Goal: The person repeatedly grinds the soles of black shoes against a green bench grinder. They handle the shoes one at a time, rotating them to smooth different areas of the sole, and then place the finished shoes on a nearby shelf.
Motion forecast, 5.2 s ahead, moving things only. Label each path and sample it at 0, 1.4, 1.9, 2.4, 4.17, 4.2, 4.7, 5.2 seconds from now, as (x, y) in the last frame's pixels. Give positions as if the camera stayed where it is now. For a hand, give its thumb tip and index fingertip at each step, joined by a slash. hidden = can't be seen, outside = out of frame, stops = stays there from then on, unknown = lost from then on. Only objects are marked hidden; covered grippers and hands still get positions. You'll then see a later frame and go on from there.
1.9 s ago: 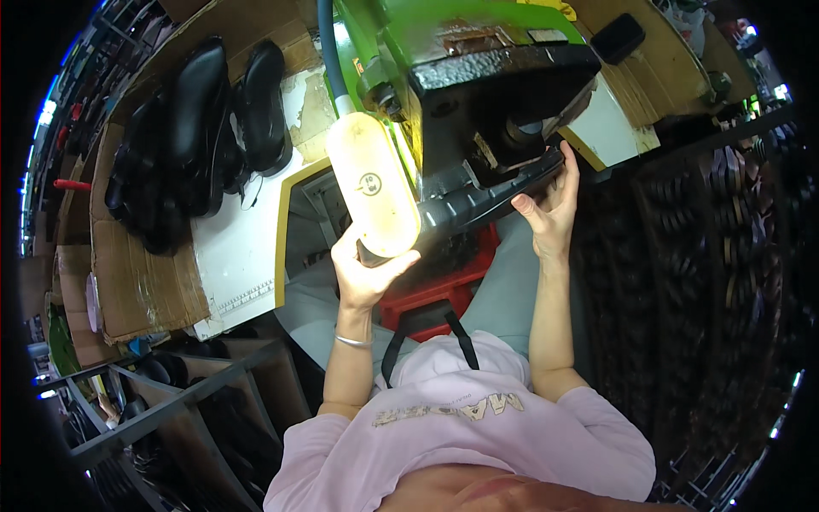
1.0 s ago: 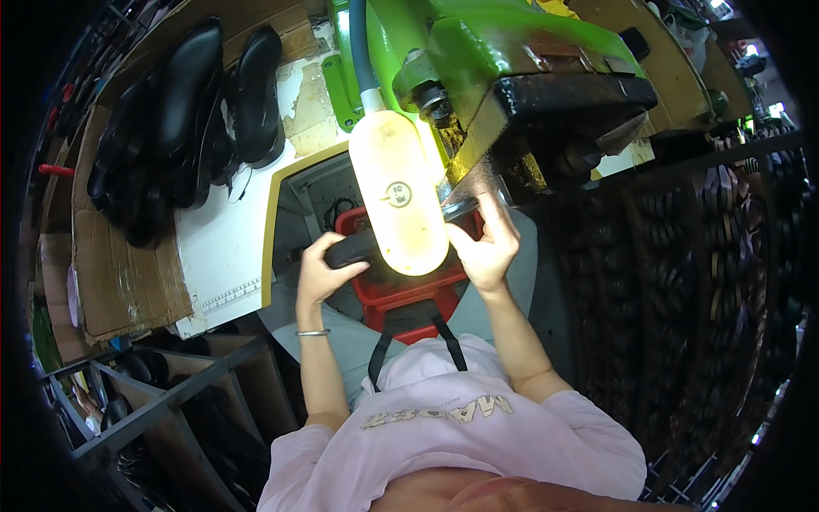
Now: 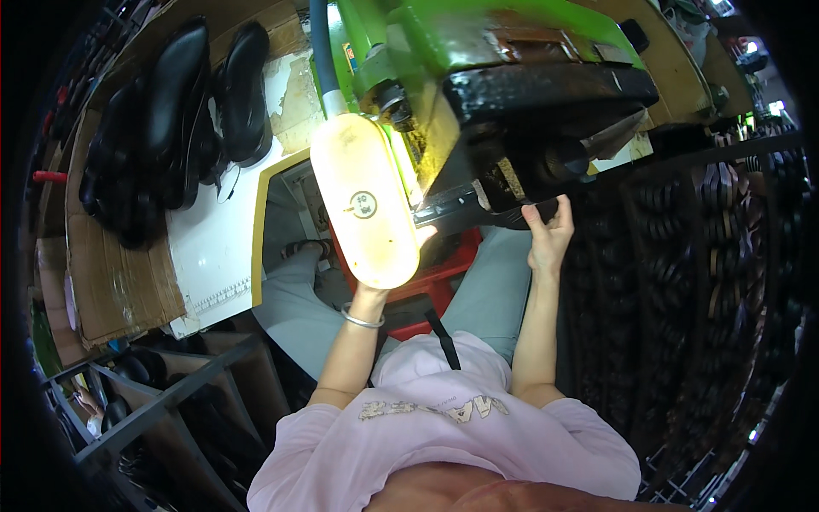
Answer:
black shoe sole: (471, 209) (438, 219) (482, 211) (459, 210) (402, 234) (394, 236) (439, 218) (453, 218)
left hand: (428, 230)/(404, 217) (439, 229)/(414, 204) (444, 237)/(412, 204) (383, 262)/(350, 236) (396, 248)/(373, 228) (383, 248)/(361, 227) (358, 238)/(337, 214) (391, 240)/(365, 222)
right hand: (524, 206)/(545, 185) (442, 222)/(453, 189) (555, 193)/(577, 182) (531, 187)/(567, 164) (428, 263)/(470, 201) (441, 255)/(474, 201) (499, 228)/(530, 196) (507, 231)/(552, 200)

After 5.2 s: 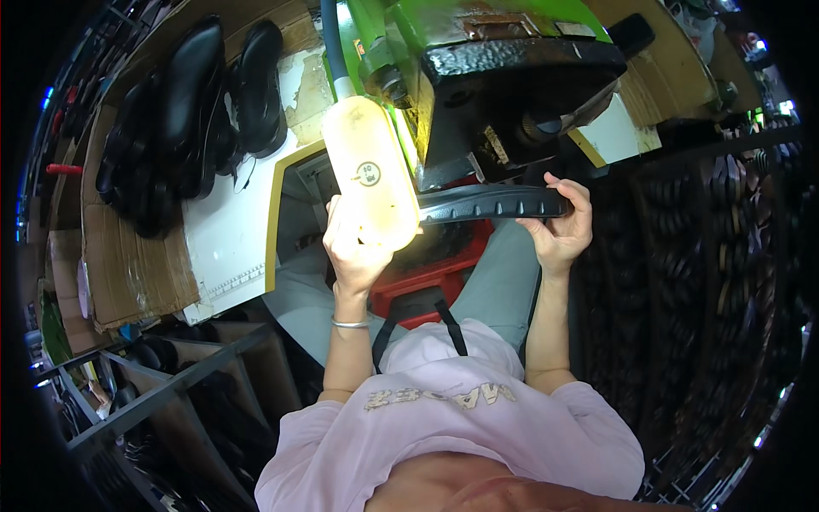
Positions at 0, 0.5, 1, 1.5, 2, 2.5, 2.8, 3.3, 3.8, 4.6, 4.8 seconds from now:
black shoe sole: (461, 205) (441, 208) (457, 210) (452, 215) (425, 230) (432, 223) (431, 223) (409, 230) (413, 235) (443, 236) (448, 232)
left hand: (401, 227)/(376, 209) (371, 233)/(350, 227) (399, 235)/(358, 217) (418, 243)/(370, 215) (370, 230)/(355, 205) (370, 238)/(357, 213) (367, 238)/(352, 213) (334, 237)/(302, 228) (320, 228)/(302, 210) (364, 209)/(369, 210) (366, 204)/(373, 204)
right hand: (513, 217)/(556, 186) (494, 218)/(534, 183) (532, 211)/(556, 178) (524, 198)/(523, 176) (436, 270)/(507, 186) (450, 258)/(496, 184) (455, 253)/(499, 184) (467, 256)/(499, 189) (470, 268)/(498, 211) (494, 261)/(516, 232) (503, 256)/(522, 229)

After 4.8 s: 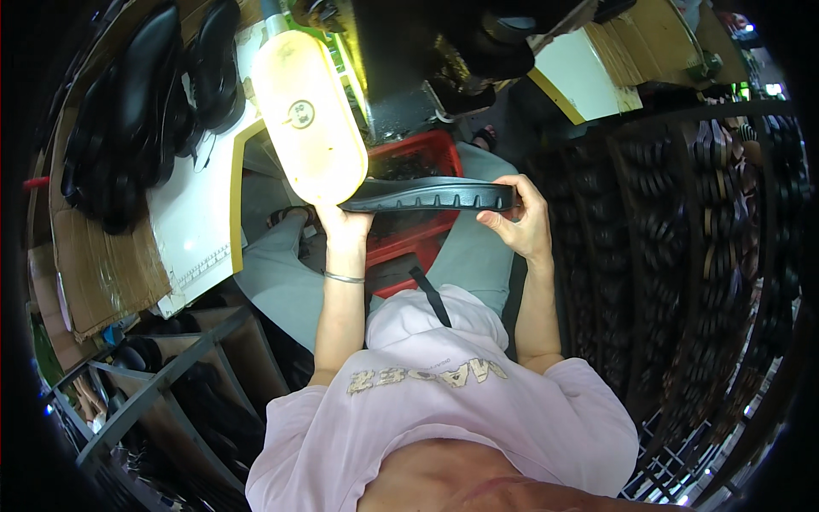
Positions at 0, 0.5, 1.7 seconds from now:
black shoe sole: (416, 196) (590, 141) hidden
black shoe sole: (215, 61) (215, 61) (424, 146)
left hand: (330, 173)/(337, 172) (292, 173)/(281, 159) (378, 210)/(357, 176)
right hand: (476, 218)/(495, 189) (593, 158)/(611, 142) (489, 131)/(540, 83)

